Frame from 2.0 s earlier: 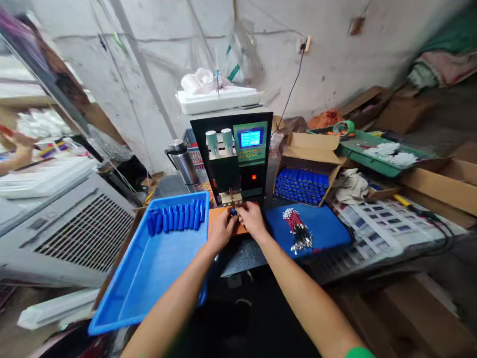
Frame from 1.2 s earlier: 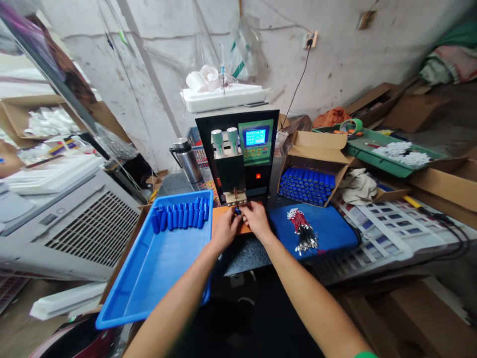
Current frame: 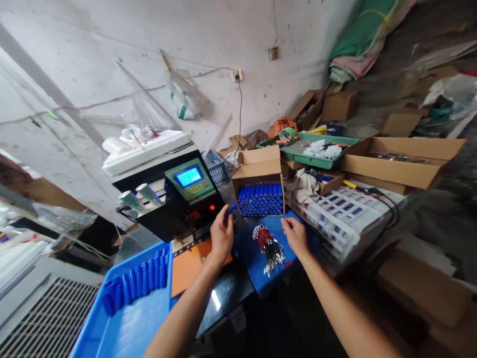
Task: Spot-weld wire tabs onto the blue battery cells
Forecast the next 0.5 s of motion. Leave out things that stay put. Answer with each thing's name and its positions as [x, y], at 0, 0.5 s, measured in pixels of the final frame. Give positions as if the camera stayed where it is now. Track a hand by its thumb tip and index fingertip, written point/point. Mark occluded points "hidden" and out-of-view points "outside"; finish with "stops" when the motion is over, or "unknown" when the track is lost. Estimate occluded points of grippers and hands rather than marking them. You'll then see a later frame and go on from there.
blue battery cell: [232, 209] [240, 186]
left hand: [231, 215]/[229, 205] [240, 195]/[242, 186]

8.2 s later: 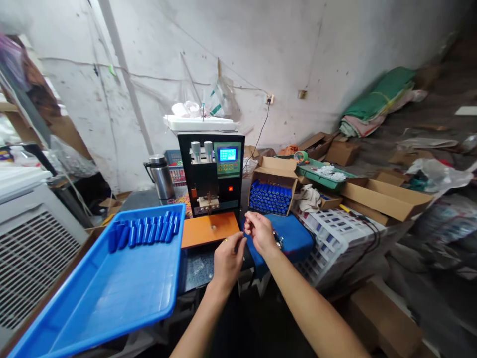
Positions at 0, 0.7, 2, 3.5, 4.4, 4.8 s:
blue battery cell: [113, 241] [113, 241] [112, 251] [126, 306] [212, 218] [213, 216]
thin wire lead with metal tabs: [247, 218] [229, 232] [222, 229] [224, 230] [226, 219] [219, 214]
left hand: [244, 239]/[245, 233] [219, 250]/[222, 247] [114, 256]/[116, 249] [136, 314]/[129, 314] [215, 223]/[212, 220] [216, 222]/[215, 218]
right hand: [247, 212]/[248, 218] [230, 228]/[228, 233] [218, 231]/[218, 235] [220, 231]/[221, 234] [224, 217]/[225, 222] [219, 211]/[219, 216]

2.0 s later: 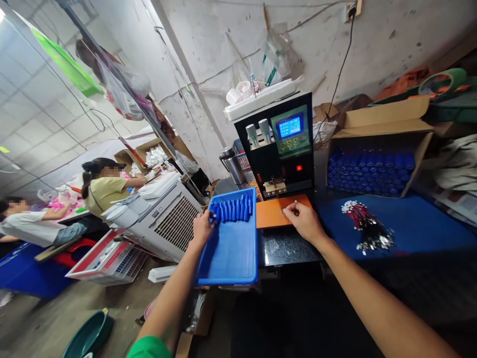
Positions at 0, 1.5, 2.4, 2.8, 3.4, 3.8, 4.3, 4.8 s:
blue battery cell: [211, 218] [224, 257] [276, 197] stops
thin wire lead with metal tabs: [289, 207] [291, 207] [293, 196] [283, 191] stops
left hand: [212, 220]/[213, 216] [231, 263]/[227, 261] [280, 201]/[278, 197] stops
right hand: [285, 209]/[285, 213] [287, 208]/[289, 212] [290, 194]/[291, 199] [284, 188]/[284, 192] [279, 189]/[280, 193] stops

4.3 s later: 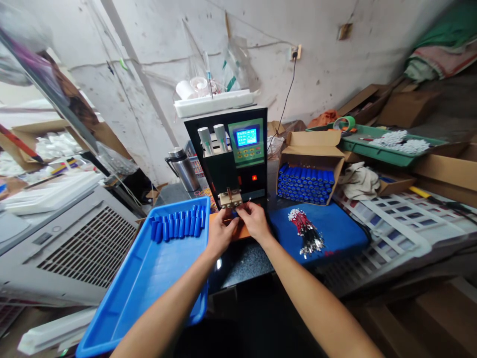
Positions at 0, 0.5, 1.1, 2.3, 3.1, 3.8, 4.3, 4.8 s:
blue battery cell: [233, 213] [234, 213] [234, 213] [233, 223] [231, 216] [236, 212] stops
thin wire lead with metal tabs: [238, 207] [239, 208] [240, 209] [249, 221] [246, 215] [242, 208] stops
right hand: [237, 207]/[238, 210] [238, 207]/[239, 210] [240, 209]/[241, 213] [248, 215]/[251, 221] [248, 209]/[250, 212] [242, 208]/[245, 211] [237, 205]/[241, 212] [236, 205]/[237, 211]

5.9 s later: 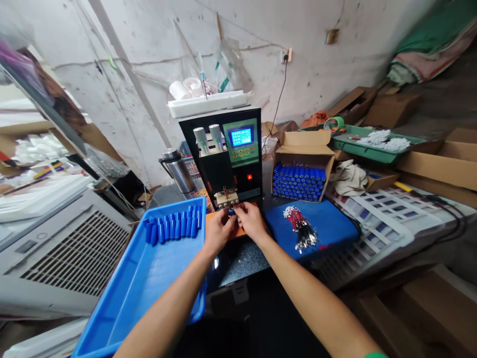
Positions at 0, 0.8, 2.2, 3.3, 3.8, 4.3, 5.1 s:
blue battery cell: [231, 212] [252, 204] hidden hidden hidden hidden hidden
thin wire lead with metal tabs: hidden hidden hidden hidden [308, 193] [272, 197] [233, 224]
left hand: [236, 215]/[237, 210] [257, 207]/[253, 197] [278, 209]/[281, 207] [245, 245]/[239, 249] [244, 244]/[239, 247] [244, 235]/[243, 227] [233, 233]/[231, 238]

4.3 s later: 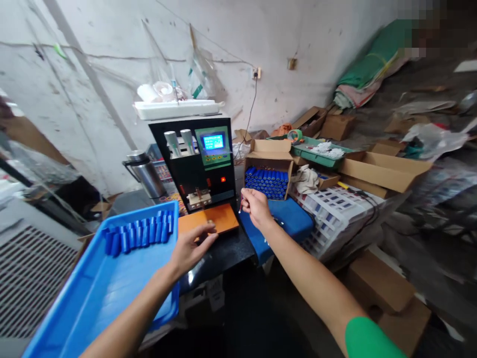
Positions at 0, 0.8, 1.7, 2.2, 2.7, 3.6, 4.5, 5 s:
blue battery cell: hidden hidden [163, 236] [159, 242] [199, 222] [206, 216] stops
thin wire lead with metal tabs: [241, 199] [206, 226] [208, 231] [211, 225] [217, 217] [212, 211] stops
left hand: [216, 235]/[216, 229] [206, 236]/[203, 241] [159, 246]/[167, 228] [164, 245]/[159, 239] [203, 225]/[201, 221] [212, 221]/[211, 217] stops
right hand: [241, 189]/[244, 195] [206, 227]/[209, 227] [208, 229]/[212, 234] [209, 227]/[212, 232] [216, 215]/[217, 220] [212, 209]/[211, 213] stops

